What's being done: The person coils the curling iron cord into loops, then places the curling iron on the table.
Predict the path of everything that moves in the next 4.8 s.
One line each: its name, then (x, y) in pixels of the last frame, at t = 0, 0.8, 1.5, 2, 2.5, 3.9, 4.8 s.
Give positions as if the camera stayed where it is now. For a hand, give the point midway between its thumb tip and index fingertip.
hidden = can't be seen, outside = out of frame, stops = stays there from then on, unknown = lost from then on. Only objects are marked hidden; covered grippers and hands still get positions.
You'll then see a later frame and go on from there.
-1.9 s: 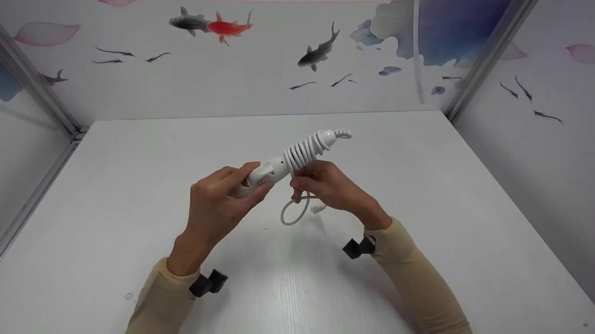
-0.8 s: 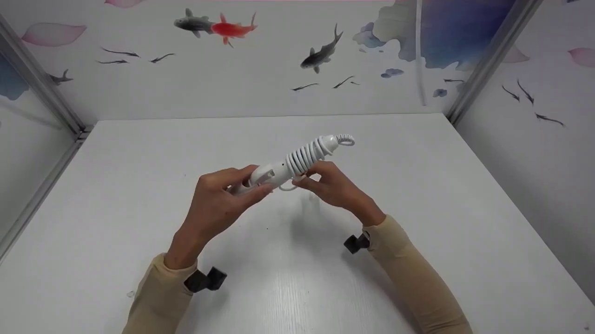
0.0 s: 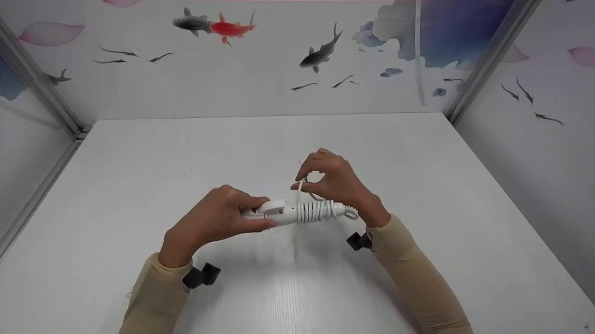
white curling iron with cord: (283, 215) (269, 210) (263, 171) (255, 165) (262, 164) (281, 211) (274, 212)
left hand: (279, 220) (268, 216) (263, 179) (256, 171) (261, 172) (276, 218) (270, 219)
right hand: (303, 186) (307, 178) (292, 171) (290, 174) (294, 184) (307, 198) (297, 194)

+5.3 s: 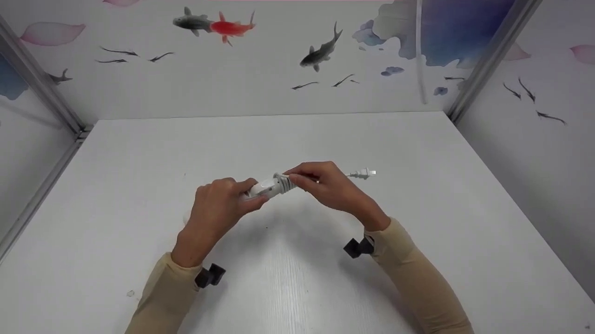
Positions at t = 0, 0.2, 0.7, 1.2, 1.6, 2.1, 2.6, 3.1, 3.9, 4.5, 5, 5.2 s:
white curling iron with cord: (266, 189) (262, 183) (257, 178) (259, 180) (253, 174) (256, 174) (268, 182) (282, 206) (282, 229) (277, 225) (269, 200) (264, 191)
left hand: (266, 197) (263, 190) (258, 186) (261, 189) (255, 182) (257, 180) (266, 186) (280, 208) (281, 232) (276, 227) (269, 204) (266, 195)
right hand: (291, 180) (288, 178) (286, 178) (289, 170) (285, 183) (296, 195) (300, 199) unknown

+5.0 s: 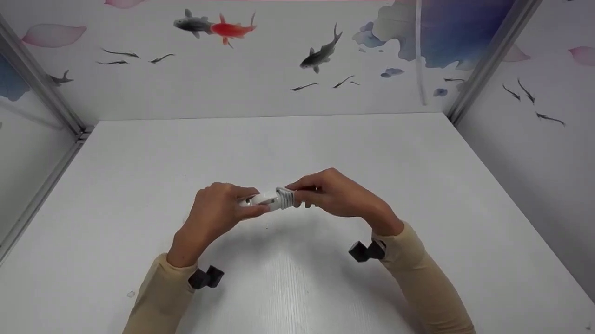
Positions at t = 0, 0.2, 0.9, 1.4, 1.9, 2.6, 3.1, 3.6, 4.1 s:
white curling iron with cord: (269, 201) (264, 192) (264, 183) (263, 183) (264, 186) (264, 186) (267, 194) (274, 191) (283, 188)
left hand: (269, 205) (266, 196) (264, 183) (264, 184) (266, 186) (267, 187) (269, 193) (276, 191) (288, 185)
right hand: (294, 197) (291, 194) (280, 201) (281, 202) (285, 206) (281, 189) (281, 190) (291, 188) (305, 177)

